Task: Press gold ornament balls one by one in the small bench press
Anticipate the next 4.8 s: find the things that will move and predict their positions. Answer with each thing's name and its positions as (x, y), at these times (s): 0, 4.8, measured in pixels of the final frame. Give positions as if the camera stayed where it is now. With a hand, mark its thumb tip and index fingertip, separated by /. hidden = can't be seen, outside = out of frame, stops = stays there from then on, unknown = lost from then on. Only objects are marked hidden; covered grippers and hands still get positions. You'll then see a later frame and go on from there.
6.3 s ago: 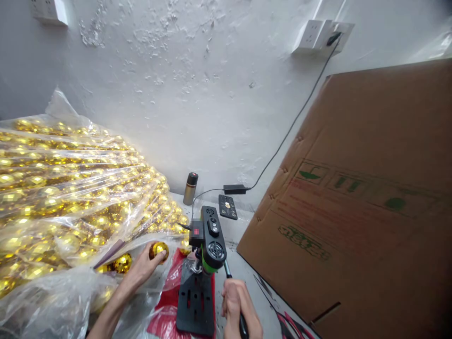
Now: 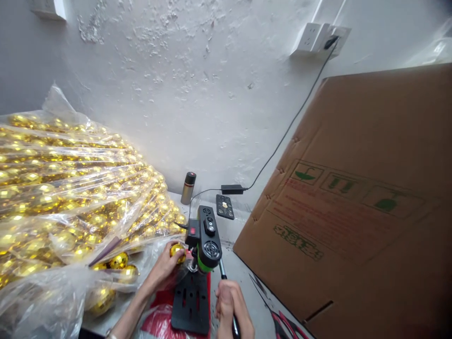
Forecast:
gold ornament ball: (178, 252) (182, 319)
left hand: (182, 249)/(181, 244) (162, 282)/(166, 271)

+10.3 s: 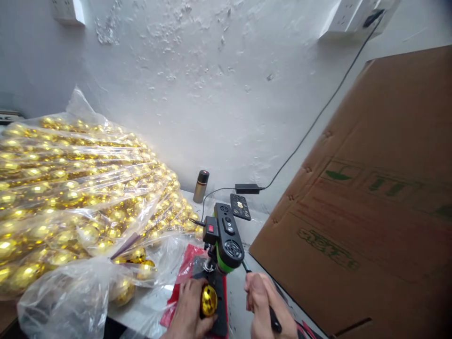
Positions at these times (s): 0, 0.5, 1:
press lever with black grip: (260, 296) (254, 301) (249, 305)
left hand: (207, 321)/(208, 287) (159, 254)/(165, 244) (175, 248)/(172, 243)

